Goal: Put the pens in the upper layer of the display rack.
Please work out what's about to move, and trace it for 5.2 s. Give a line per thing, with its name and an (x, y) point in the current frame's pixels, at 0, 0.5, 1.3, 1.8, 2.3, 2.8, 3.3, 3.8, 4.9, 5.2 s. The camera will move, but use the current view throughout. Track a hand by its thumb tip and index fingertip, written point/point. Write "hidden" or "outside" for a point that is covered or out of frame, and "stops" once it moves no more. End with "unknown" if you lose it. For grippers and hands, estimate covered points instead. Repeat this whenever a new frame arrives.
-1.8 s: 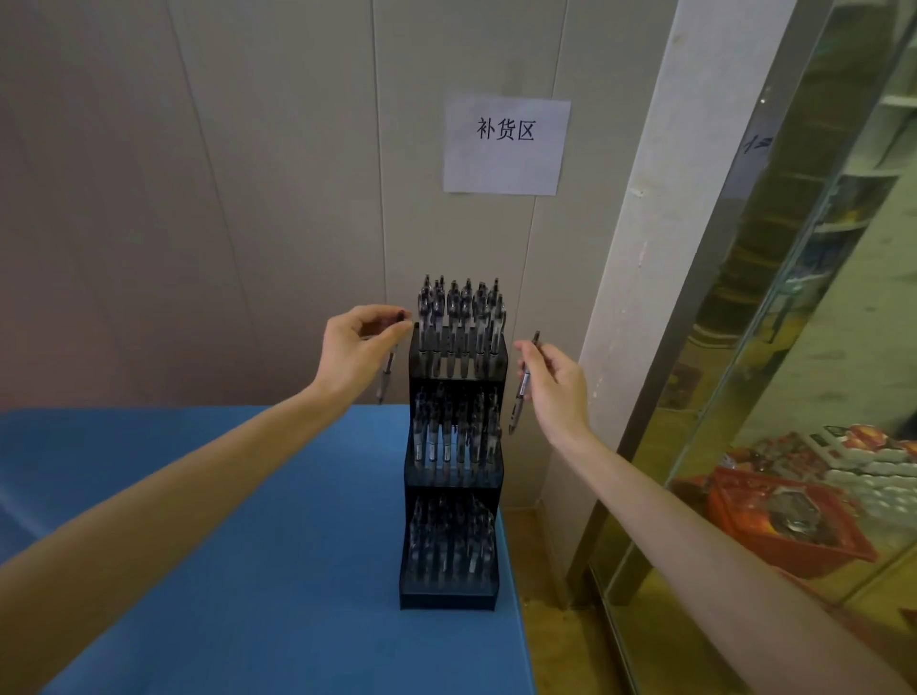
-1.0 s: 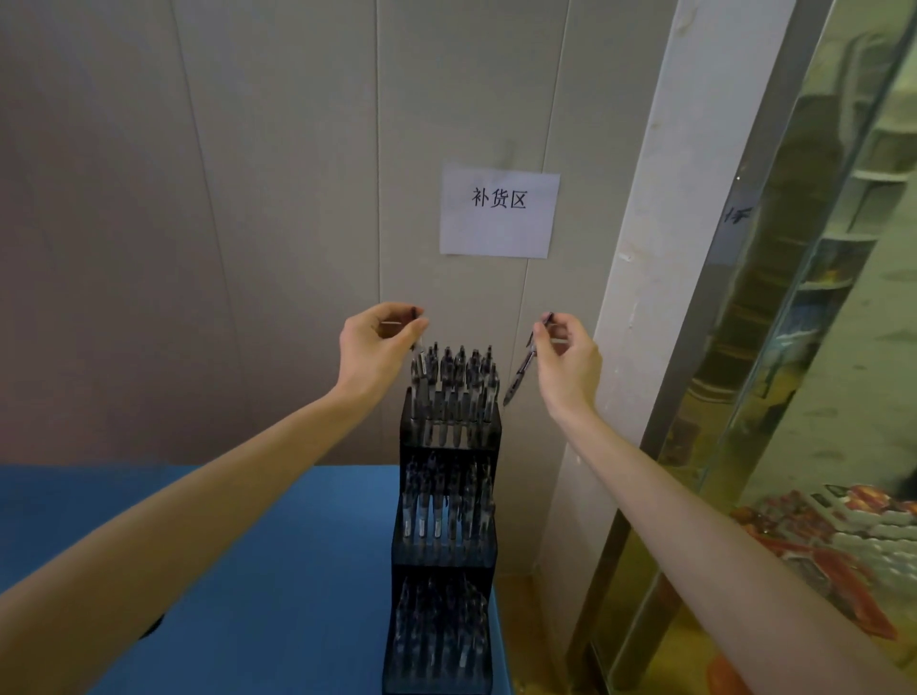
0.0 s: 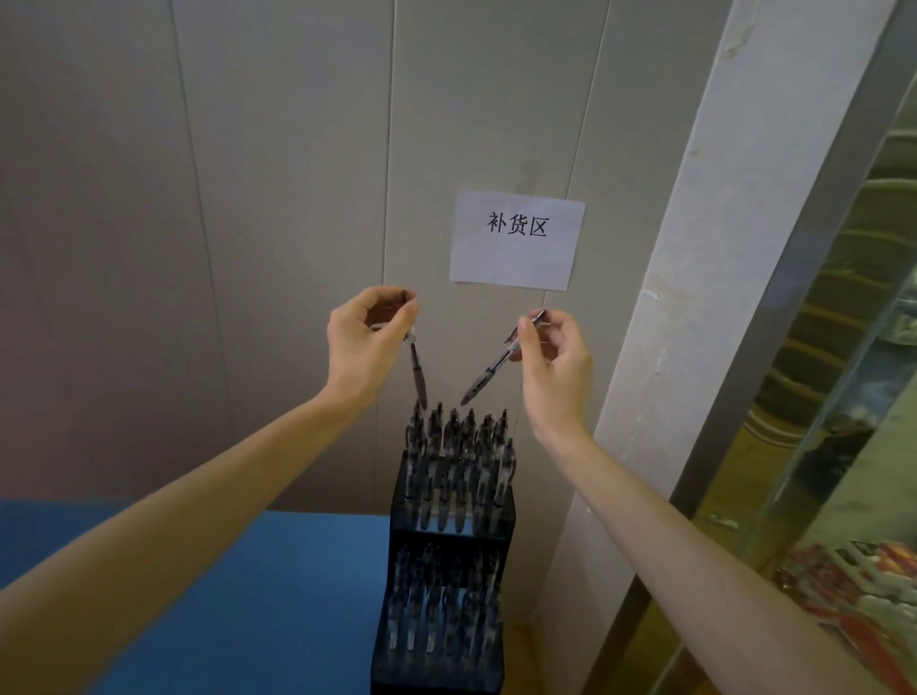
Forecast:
black gel pen: (414, 354) (408, 371) (407, 388) (423, 400) (394, 398) (377, 438) (403, 391) (438, 373) (440, 422) (434, 402)
black gel pen: (502, 360) (483, 389) (496, 403) (496, 405) (519, 395) (550, 433) (525, 425) (516, 401) (520, 406) (553, 404)
left hand: (414, 307)/(411, 297) (417, 334)/(414, 321) (415, 357)/(414, 342) (428, 374)/(434, 363) (408, 353)/(417, 348) (418, 404)/(424, 401) (427, 352)/(428, 342) (446, 335)/(443, 325) (461, 402)/(461, 390) (448, 375)/(444, 366)
right hand: (526, 321)/(528, 319) (484, 359)/(485, 354) (501, 374)/(504, 368) (501, 376)/(504, 370) (538, 360)/(538, 352) (528, 371)/(519, 374) (526, 379)/(525, 375) (523, 365)/(526, 360) (533, 370)/(535, 366) (574, 361)/(576, 356)

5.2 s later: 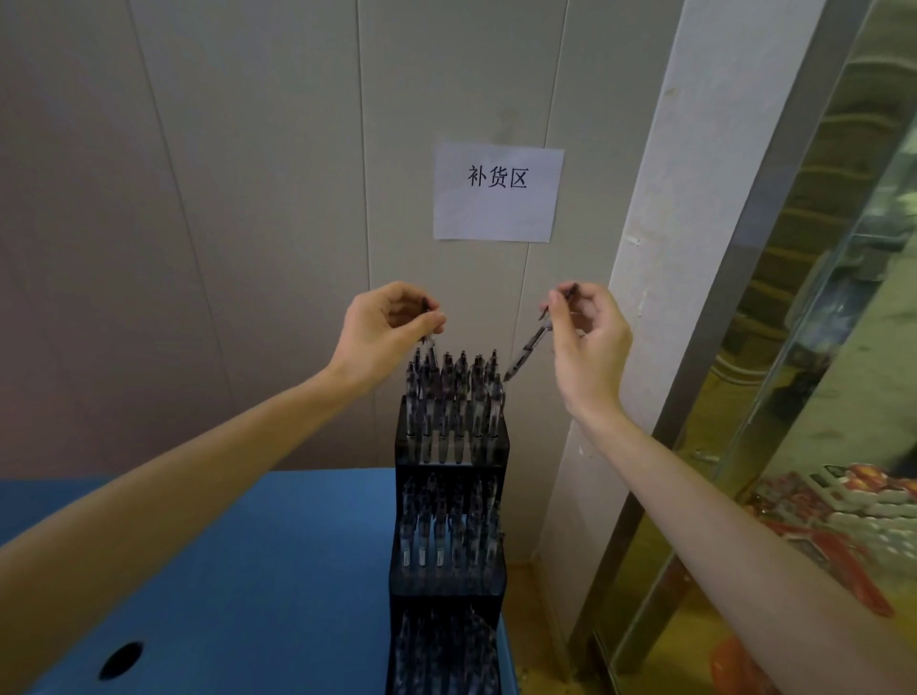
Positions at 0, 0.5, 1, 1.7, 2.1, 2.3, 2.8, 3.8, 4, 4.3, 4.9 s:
black gel pen: (427, 344) (432, 329) (439, 322) (426, 316) (431, 329) (429, 343) (466, 399) hidden hidden hidden hidden
black gel pen: (537, 337) (525, 347) (525, 354) (497, 367) (482, 387) (483, 394) hidden hidden hidden hidden hidden
black gel pen: hidden hidden hidden hidden hidden hidden hidden (534, 449) (522, 462) (501, 462) (443, 466)
left hand: (438, 317)/(434, 310) (442, 302)/(437, 293) (441, 285)/(438, 278) (427, 274)/(422, 266) (436, 289)/(431, 279) (441, 306)/(436, 294) (477, 373)/(473, 356) (418, 477)/(427, 464) (433, 491)/(443, 483) (411, 485)/(424, 466) (400, 505)/(402, 478)
right hand: (555, 295)/(556, 291) (538, 312)/(541, 309) (537, 318)/(540, 314) (497, 343)/(497, 340) (482, 358)/(479, 357) (494, 357)/(516, 399) (488, 415)/(482, 400) (534, 433)/(546, 395) (527, 433)/(538, 411) (513, 425)/(513, 414) (455, 424)/(449, 416)

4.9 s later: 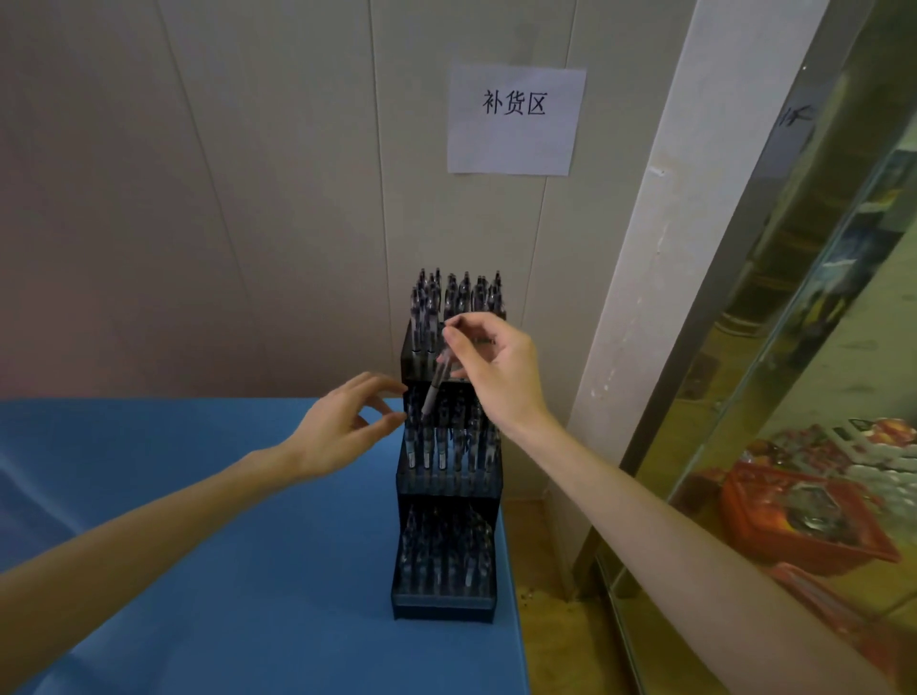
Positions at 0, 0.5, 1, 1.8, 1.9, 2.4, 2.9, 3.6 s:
black gel pen: (440, 371) (462, 400) (517, 461) (568, 503) (566, 502) (564, 503) (511, 488) (461, 533)
left hand: (403, 410)/(406, 389) (398, 465)/(403, 427) (413, 517)/(410, 521) (491, 501)/(501, 500) (499, 501)/(504, 503) (496, 504)/(494, 505) (424, 501)/(427, 503) (405, 556)/(421, 529)
right hand: (451, 332)/(447, 326) (486, 360)/(481, 357) (542, 422)/(539, 418) (591, 468)/(589, 463) (590, 468)/(586, 464) (589, 471)/(586, 464) (532, 463)/(532, 447) (457, 514)/(460, 503)

